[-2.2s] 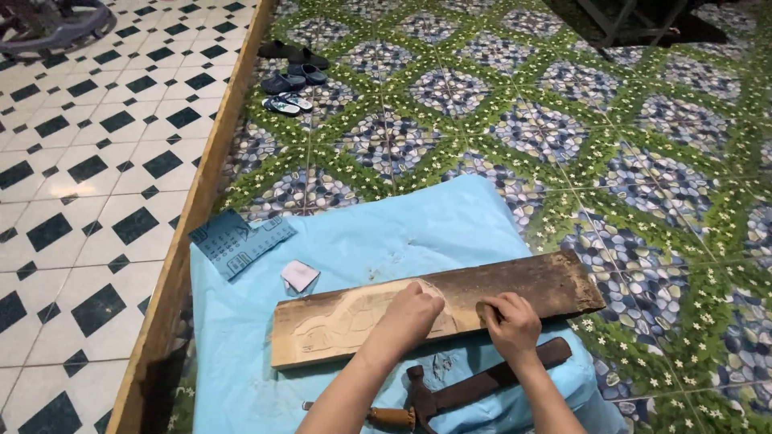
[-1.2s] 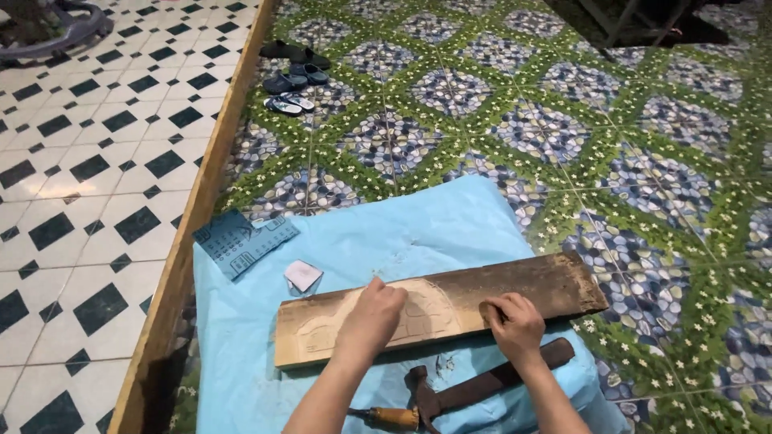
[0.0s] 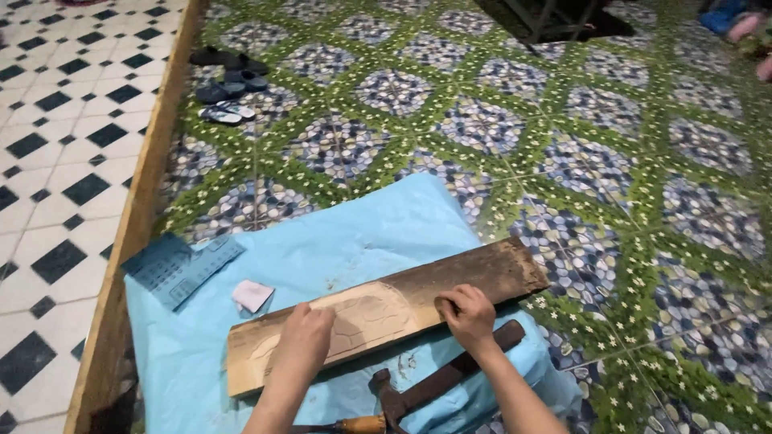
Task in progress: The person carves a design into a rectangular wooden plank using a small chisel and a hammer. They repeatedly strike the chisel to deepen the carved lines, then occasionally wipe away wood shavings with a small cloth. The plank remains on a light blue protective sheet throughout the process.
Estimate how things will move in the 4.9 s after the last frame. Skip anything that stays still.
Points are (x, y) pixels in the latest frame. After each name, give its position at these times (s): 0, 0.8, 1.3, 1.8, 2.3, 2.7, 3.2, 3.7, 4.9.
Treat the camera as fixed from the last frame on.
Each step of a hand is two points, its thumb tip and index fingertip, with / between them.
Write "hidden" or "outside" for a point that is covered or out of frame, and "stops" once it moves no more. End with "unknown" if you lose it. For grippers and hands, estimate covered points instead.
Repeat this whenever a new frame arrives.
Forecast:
small blue sandpaper piece: (339, 318) (345, 339) (331, 338) (286, 345) (305, 356) (300, 355) (347, 332) (380, 318) (325, 359)
left hand: (306, 335)/(321, 336) (335, 362)/(348, 349) (332, 354)/(336, 349) (276, 362)/(283, 364) (301, 370)/(310, 358) (298, 372)/(305, 363) (343, 347)/(354, 344) (376, 329)/(384, 339) (331, 372)/(331, 363)

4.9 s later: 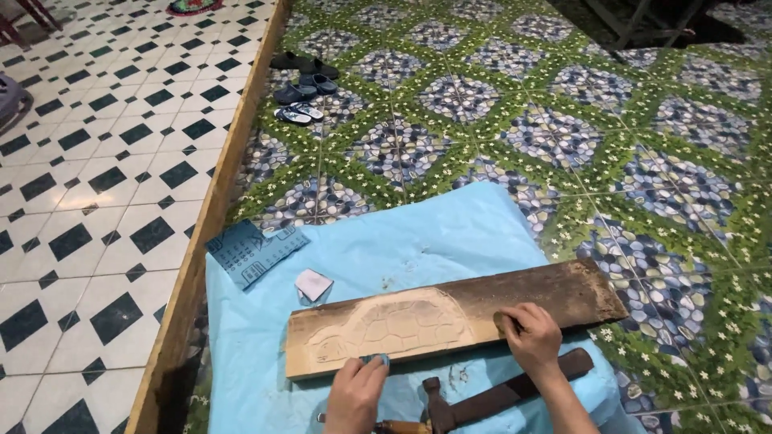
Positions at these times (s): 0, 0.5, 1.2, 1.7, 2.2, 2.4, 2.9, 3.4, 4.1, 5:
small blue sandpaper piece: (379, 359) (402, 362) (378, 360) (426, 357) (358, 355) (367, 364) (334, 387) (307, 407) (306, 407) hidden
dark claw hammer: (495, 397) (495, 397) (495, 397) (495, 397) (495, 397) (495, 397) (493, 404) (498, 409) (664, 353) (639, 350)
left hand: (384, 373)/(385, 364) (407, 375)/(411, 370) (376, 377)/(390, 361) (436, 365)/(432, 371) (339, 368)/(361, 359) (358, 377)/(372, 371) (282, 428)/(291, 414) (321, 409)/(305, 404) (292, 349)/(272, 338) (295, 344)/(285, 347)
right hand: (507, 314)/(500, 314) (506, 315)/(500, 315) (505, 316)/(501, 314) (505, 315)/(500, 313) (502, 315)/(497, 314) (505, 314)/(495, 315) (474, 426)/(460, 406) (467, 433)/(463, 413) (648, 326)/(645, 322) (623, 311)/(628, 311)

